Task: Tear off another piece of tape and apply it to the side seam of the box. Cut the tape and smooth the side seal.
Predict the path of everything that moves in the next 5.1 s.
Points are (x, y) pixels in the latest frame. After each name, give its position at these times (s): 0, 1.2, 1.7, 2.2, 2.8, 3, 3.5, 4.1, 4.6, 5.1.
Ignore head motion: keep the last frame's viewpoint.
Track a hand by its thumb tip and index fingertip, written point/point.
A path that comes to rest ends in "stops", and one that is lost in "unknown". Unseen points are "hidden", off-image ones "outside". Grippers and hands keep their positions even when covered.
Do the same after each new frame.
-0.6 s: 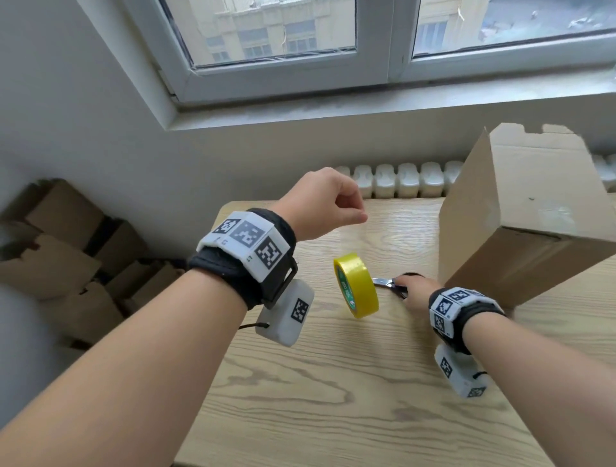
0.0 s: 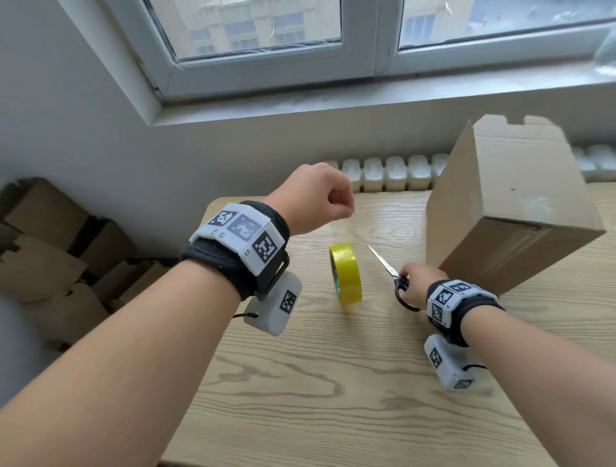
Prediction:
yellow tape roll: (346, 274) (369, 298) (356, 298) (335, 330) stops
black-handled scissors: (398, 278) (394, 275) (361, 278) (341, 308) (353, 319) stops
strip of clear tape: hidden hidden hidden (290, 233) (348, 233) (371, 233) (436, 234) (562, 224) (540, 224) (537, 220)
left hand: (351, 207)/(350, 209) (362, 227)/(364, 231) (313, 210)/(313, 214) (282, 230)/(284, 233) (297, 234)/(299, 237) (312, 223)/(313, 227) (406, 200)/(407, 196) (514, 219)/(492, 195) (496, 204)/(477, 205) (493, 200)/(483, 204)
right hand: (398, 285)/(401, 283) (407, 276)/(409, 272) (370, 279)/(377, 282) (355, 306)/(351, 294) (333, 304)/(329, 265) (331, 290)/(330, 269) (472, 257)/(471, 238) outside (602, 220)/outside (595, 216)/(606, 210)

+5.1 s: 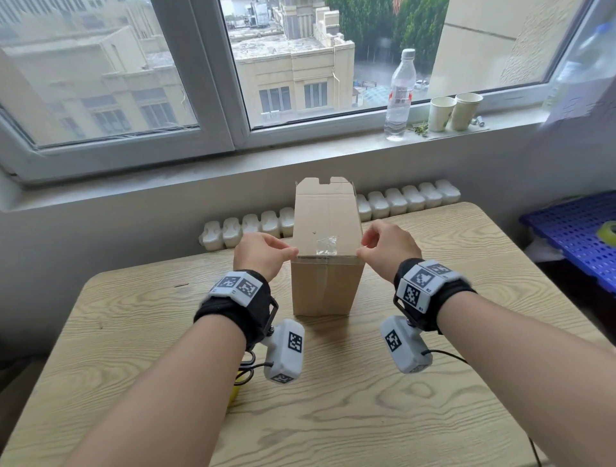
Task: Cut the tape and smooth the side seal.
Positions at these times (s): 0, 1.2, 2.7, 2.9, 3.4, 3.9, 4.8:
brown cardboard box: (326, 247) (326, 247) (320, 245) (319, 244) (319, 244) (319, 227) (319, 253)
left hand: (298, 246)/(291, 251) (310, 253)/(310, 245) (323, 246)/(292, 241) (308, 243)/(300, 242) (301, 266)/(305, 247) (290, 265)/(283, 252) (281, 235)/(272, 245)
right hand: (361, 248)/(362, 243) (346, 248)/(352, 243) (325, 250)/(344, 252) (340, 247)/(342, 252) (338, 260)/(340, 247) (345, 270)/(351, 245) (333, 256)/(336, 243)

